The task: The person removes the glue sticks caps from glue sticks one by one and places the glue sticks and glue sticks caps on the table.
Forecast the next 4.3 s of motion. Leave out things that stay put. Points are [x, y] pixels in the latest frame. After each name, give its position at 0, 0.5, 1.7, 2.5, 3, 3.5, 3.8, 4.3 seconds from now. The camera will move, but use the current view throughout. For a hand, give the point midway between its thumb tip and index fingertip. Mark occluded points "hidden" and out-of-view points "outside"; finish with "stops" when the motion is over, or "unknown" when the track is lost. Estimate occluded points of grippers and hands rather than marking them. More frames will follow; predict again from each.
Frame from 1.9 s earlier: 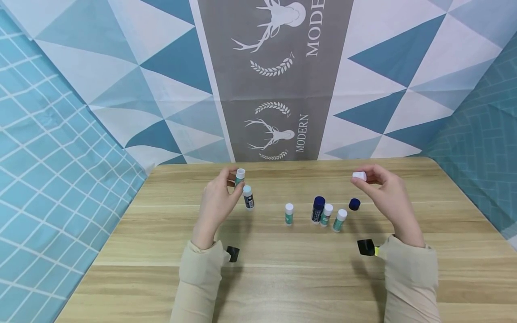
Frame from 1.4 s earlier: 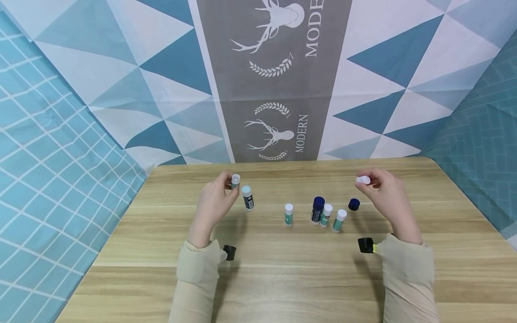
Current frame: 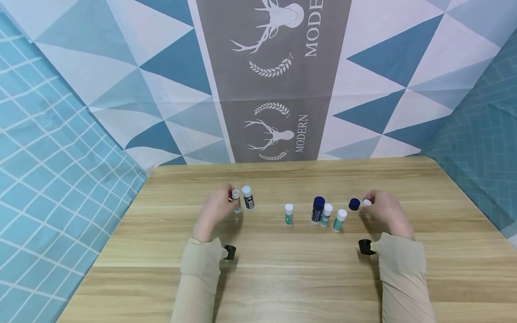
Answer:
left hand: [231, 199] [231, 204] [233, 205] [236, 204] [232, 198] [231, 194] [238, 193] [263, 198]
right hand: [360, 207] [361, 210] [360, 213] [360, 212] [359, 206] [360, 194] [351, 188] [322, 189]

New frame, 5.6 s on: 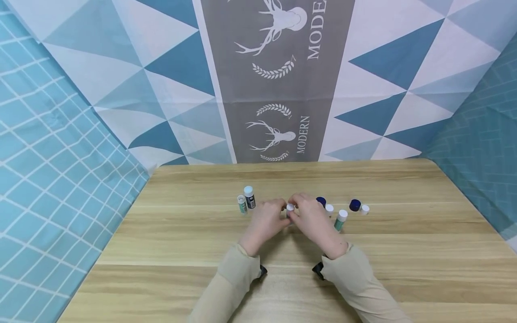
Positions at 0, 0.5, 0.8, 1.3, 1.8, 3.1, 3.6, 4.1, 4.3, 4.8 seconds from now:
green glue stick: [289, 217] [289, 217] [288, 216] [283, 209] [282, 204] [283, 197] [282, 195] [281, 195] [280, 194] [278, 191]
white glue stick cap: [290, 207] [291, 208] [291, 207] [292, 204] [294, 202] [299, 197] [306, 193] [306, 192] stops
left hand: [285, 216] [285, 218] [285, 215] [283, 210] [283, 205] [284, 200] [280, 198] [280, 197] [279, 196] [277, 193]
right hand: [285, 210] [285, 210] [286, 209] [288, 205] [292, 202] [291, 198] [298, 195] [299, 194] stops

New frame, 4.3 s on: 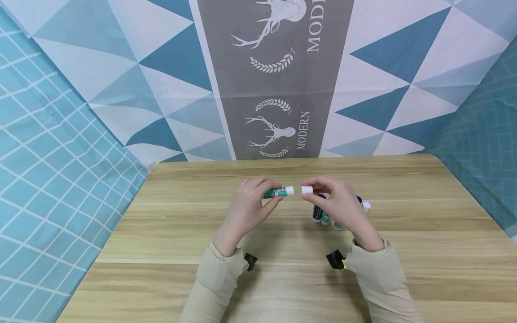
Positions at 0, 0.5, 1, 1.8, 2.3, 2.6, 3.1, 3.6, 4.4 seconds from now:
green glue stick: [279, 192] [277, 189] [274, 188] [272, 188] [266, 185] [263, 184] [259, 184] [251, 182] [242, 184]
white glue stick cap: [307, 189] [310, 188] [313, 187] [319, 186] [326, 183] [329, 182] [334, 181] [343, 180] [353, 179]
left hand: [278, 194] [275, 191] [272, 189] [270, 189] [264, 186] [260, 182] [257, 184] [251, 181] [241, 183]
right hand: [299, 192] [302, 191] [305, 189] [311, 187] [318, 185] [320, 184] [326, 181] [334, 180] [344, 179]

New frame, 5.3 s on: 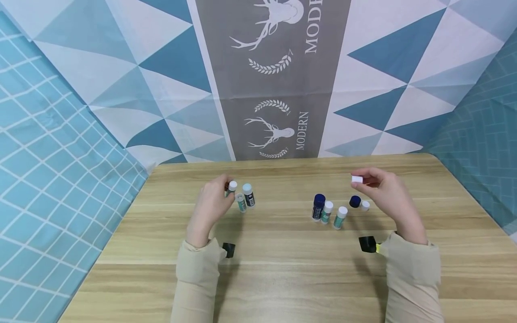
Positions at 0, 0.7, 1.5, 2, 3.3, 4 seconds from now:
green glue stick: [231, 189] [232, 198] [234, 205] stops
white glue stick cap: [357, 179] [362, 182] [369, 188] [375, 193] [375, 209] [375, 209]
left hand: [226, 190] [225, 198] [226, 203] stops
right hand: [350, 179] [357, 180] [363, 189] [369, 195] [373, 212] [372, 213]

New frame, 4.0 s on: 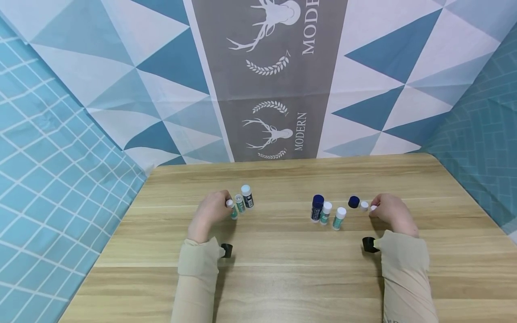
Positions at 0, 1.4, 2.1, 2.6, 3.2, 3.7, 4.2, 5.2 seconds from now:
left hand: [225, 208] [230, 191] [242, 184] [253, 186] [266, 192] [276, 198] [287, 206] [305, 212]
right hand: [370, 214] [366, 190] [349, 184] [339, 184] [331, 187] [325, 190] [320, 193] [314, 199]

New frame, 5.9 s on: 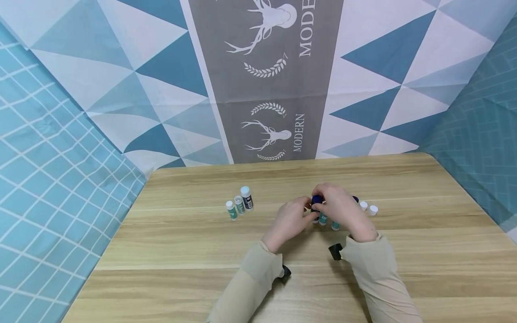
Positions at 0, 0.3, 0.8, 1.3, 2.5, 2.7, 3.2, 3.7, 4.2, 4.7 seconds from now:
navy blue glue stick: [315, 212] [312, 211] [303, 206] [293, 202] [285, 199] [284, 200] [284, 198] stops
navy blue glue stick cap: [317, 199] [315, 199] [310, 198] [305, 195] [303, 194] [303, 194] [305, 193] [308, 191] [309, 191] [312, 189]
left hand: [313, 210] [311, 210] [303, 209] [295, 204] [291, 198] [291, 198] [289, 198] [287, 197] [286, 195] [284, 194]
right hand: [309, 203] [307, 203] [301, 201] [298, 196] [294, 197] [294, 197] [296, 197] [299, 195] [301, 193] [304, 192]

